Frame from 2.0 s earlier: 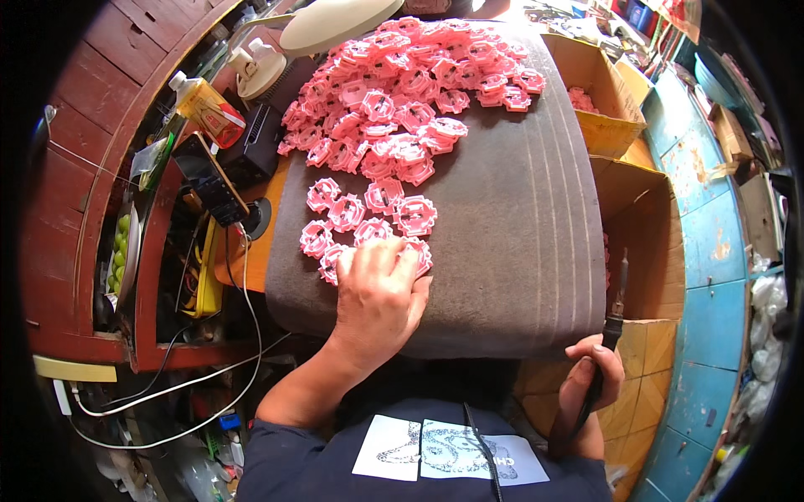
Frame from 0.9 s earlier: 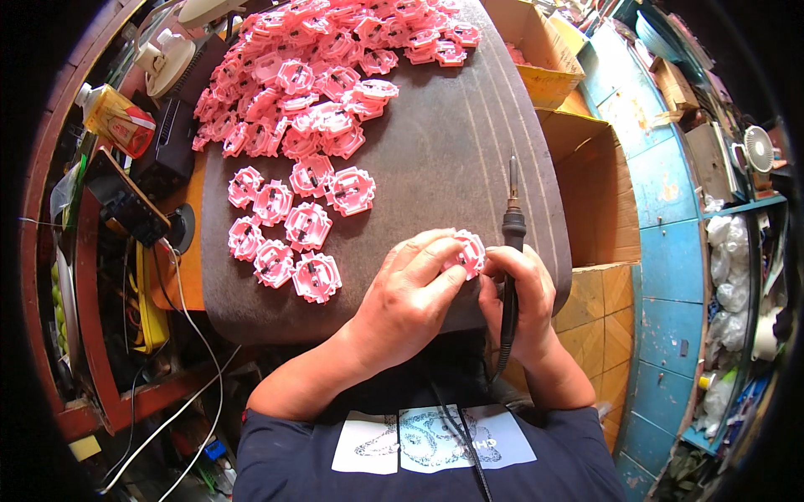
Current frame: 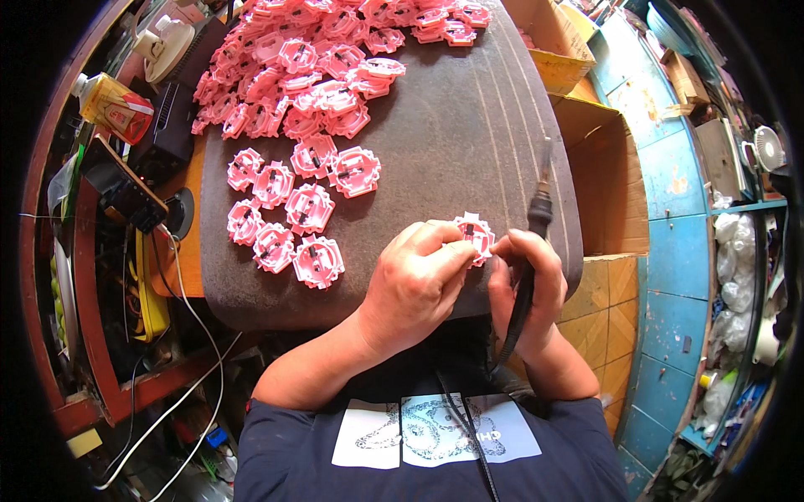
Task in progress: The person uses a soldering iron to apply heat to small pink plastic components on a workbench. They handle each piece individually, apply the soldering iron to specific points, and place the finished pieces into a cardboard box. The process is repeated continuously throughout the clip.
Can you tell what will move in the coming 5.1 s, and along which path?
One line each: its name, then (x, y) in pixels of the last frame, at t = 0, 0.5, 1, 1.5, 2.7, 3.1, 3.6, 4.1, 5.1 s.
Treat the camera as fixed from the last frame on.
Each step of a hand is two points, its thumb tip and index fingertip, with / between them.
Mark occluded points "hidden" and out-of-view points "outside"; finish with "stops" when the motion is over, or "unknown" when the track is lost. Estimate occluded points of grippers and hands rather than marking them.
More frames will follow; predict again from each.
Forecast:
black soldering iron: (538, 223) (517, 241) (543, 312) (523, 321) (534, 235) (514, 212) (515, 210) (524, 209) (511, 227)
pink plastic component: (471, 238) (471, 237) (468, 240) (468, 239) (468, 239) (470, 239) (470, 240) (474, 236) (516, 199)
pink plastic component: (354, 171) (354, 171) (354, 171) (354, 171) (354, 171) (354, 171) (354, 171) (354, 171) (457, 241)
left hand: (467, 265)/(472, 250) (465, 266)/(473, 249) (459, 267)/(470, 252) (461, 266)/(471, 251) (460, 266)/(470, 251) (462, 269)/(472, 248) (461, 269)/(471, 248) (414, 222)/(417, 196) (442, 274)/(459, 248)
right hand: (494, 264)/(508, 237) (478, 275)/(490, 252) (531, 358)/(547, 319) (520, 346)/(522, 331) (494, 278)/(508, 242) (472, 271)/(492, 214) (469, 270)/(492, 216) (473, 263)/(497, 214) (477, 268)/(486, 246)

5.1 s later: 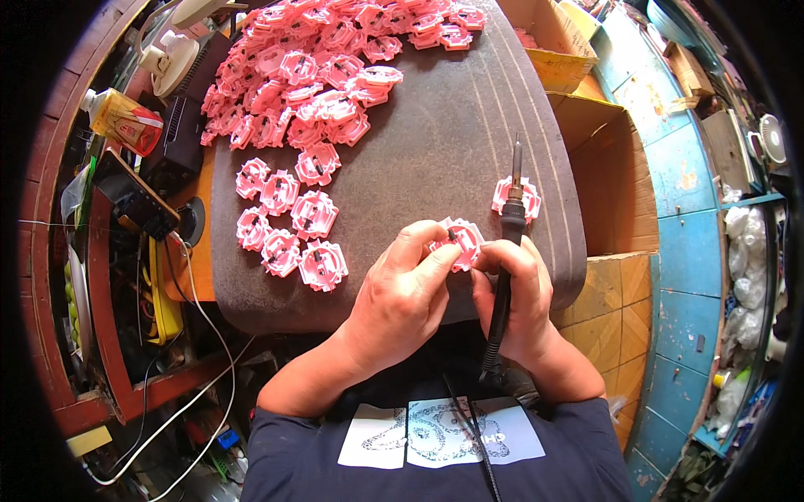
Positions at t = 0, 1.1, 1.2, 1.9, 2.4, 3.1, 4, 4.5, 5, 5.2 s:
black soldering iron: (511, 228) (521, 251) (521, 254) (541, 281) (517, 327) (516, 328) (529, 242) (501, 220) stops
left hand: (445, 277)/(460, 250) (460, 273)/(467, 258) stops
right hand: (479, 270)/(486, 248) (474, 286)/(486, 269) (473, 287)/(486, 271) (514, 354)/(546, 289) (517, 351)/(521, 335) (513, 351)/(518, 335) (489, 284)/(503, 255) (466, 278)/(479, 231) stops

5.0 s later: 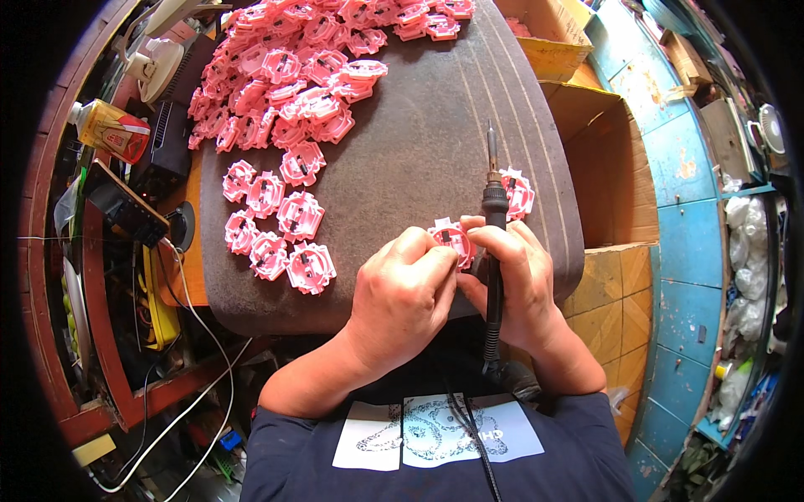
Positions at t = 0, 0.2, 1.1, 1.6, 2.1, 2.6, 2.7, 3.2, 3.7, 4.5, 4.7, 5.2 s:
black soldering iron: (495, 216) (495, 214) (537, 188) (437, 262) (423, 253) (427, 229) (424, 227) (418, 256) (435, 264) (432, 334) stops
pink plastic component: (450, 243) (449, 243) (470, 207) stops
pink plastic component: (310, 267) (310, 267) (310, 265) (373, 252) stops
left hand: (452, 269)/(452, 261) (450, 268)/(455, 255) (336, 305)/(326, 290) (377, 295)/(382, 262) (378, 295)/(381, 262) (385, 281)/(387, 263) (382, 277)/(383, 261) (381, 275)/(381, 260) (378, 277)/(376, 269) stops
right hand: (459, 273)/(470, 228) (459, 273)/(470, 228) (496, 234)/(507, 191) (389, 300)/(396, 286) (397, 289)/(381, 275) (401, 280)/(398, 253) (399, 277)/(394, 250) (390, 298)/(376, 285) (405, 319)/(408, 287) (437, 362)/(431, 342) stops

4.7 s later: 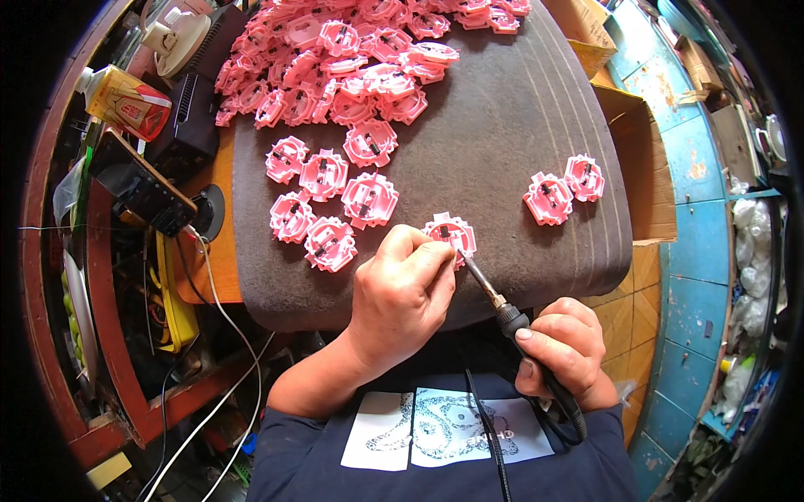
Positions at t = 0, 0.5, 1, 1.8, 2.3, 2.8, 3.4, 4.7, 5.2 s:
black soldering iron: (515, 324) (513, 323) (513, 324) (538, 259) (504, 207) (504, 207) (506, 208) (584, 210) (500, 231)
pink plastic component: (448, 238) (448, 239) (448, 239) (448, 239) (449, 239) (450, 239) (449, 239) (508, 190) (508, 190)
pink plastic component: (329, 243) (329, 243) (329, 243) (329, 243) (329, 243) (329, 243) (329, 243) (397, 266) (439, 258)
right hand: (516, 351)/(517, 331) (515, 349)/(515, 330) (519, 348)/(516, 331) (503, 306)/(517, 283) (455, 276)/(473, 224) (455, 272)/(474, 223) (456, 271)/(475, 222) (508, 252)/(536, 215) (469, 278)/(473, 262)

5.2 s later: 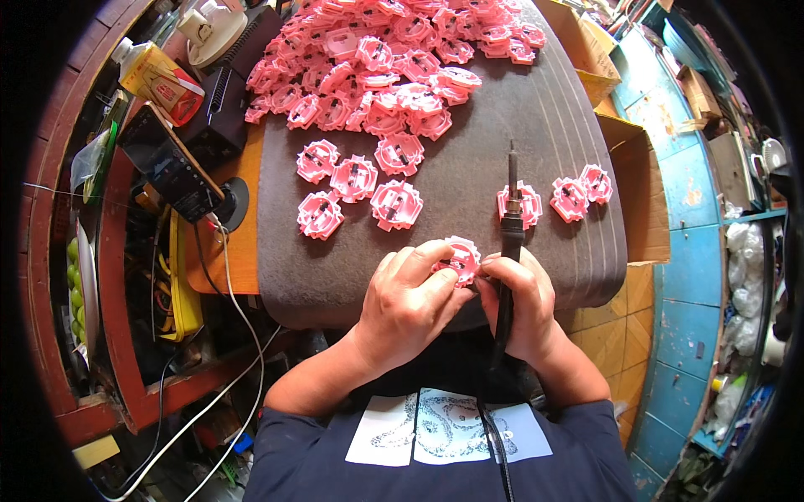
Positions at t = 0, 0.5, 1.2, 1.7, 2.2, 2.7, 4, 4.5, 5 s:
black soldering iron: (511, 241) (514, 231) (514, 252) (540, 262) (522, 318) (517, 324) (545, 269) (504, 221) (500, 220)
left hand: (461, 294)/(455, 274) (458, 280)/(472, 257) (460, 273)/(466, 257) (455, 271)/(462, 258) (454, 269)/(458, 259) (452, 268)/(458, 258) (453, 267)/(459, 257) (458, 272)/(459, 258) (459, 271)/(460, 257)
right hand: (480, 283)/(487, 266) (480, 272)/(490, 246) (470, 293)/(479, 274) (499, 321)/(519, 278) (518, 346)/(527, 323) (518, 348)/(522, 328) (515, 310)/(538, 280) (463, 280)/(478, 231) (464, 277)/(475, 229)

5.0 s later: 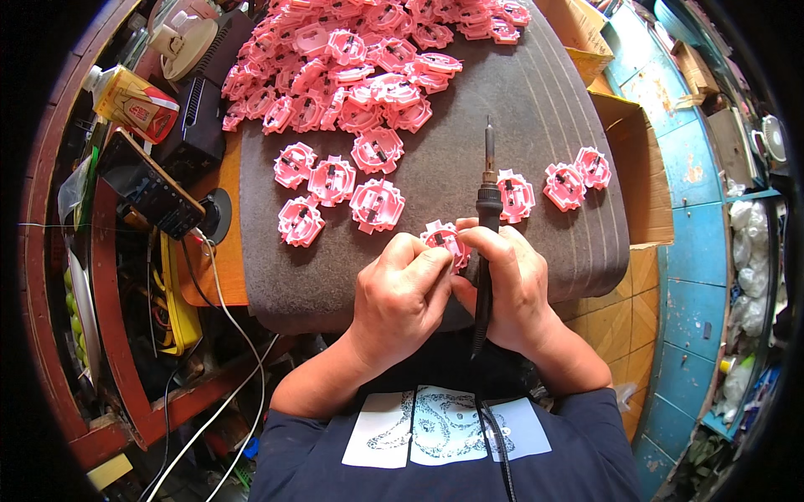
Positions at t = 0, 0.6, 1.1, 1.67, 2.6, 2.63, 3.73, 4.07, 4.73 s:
black soldering iron: (489, 215) (489, 217) (535, 182) (483, 222) (479, 222) (479, 223) (470, 253) (491, 255) (494, 327)
pink plastic component: (510, 196) (510, 196) (526, 179) stops
pink plastic component: (445, 246) (445, 248) (486, 201) stops
pink plastic component: (377, 205) (377, 205) (383, 206) (427, 260) (436, 242) stops
left hand: (449, 270)/(449, 256) (447, 270)/(446, 251) (388, 250)/(386, 215) (423, 295)/(430, 277) (434, 273)/(441, 255) (434, 271)/(441, 254) (427, 268)/(436, 257) stops
right hand: (454, 277)/(461, 227) (451, 275)/(461, 228) (497, 229)/(507, 183) (465, 269)/(460, 245) (452, 270)/(452, 243) (452, 268)/(453, 241) (439, 298)/(438, 278) (452, 302)/(456, 281) (493, 360)/(494, 337)

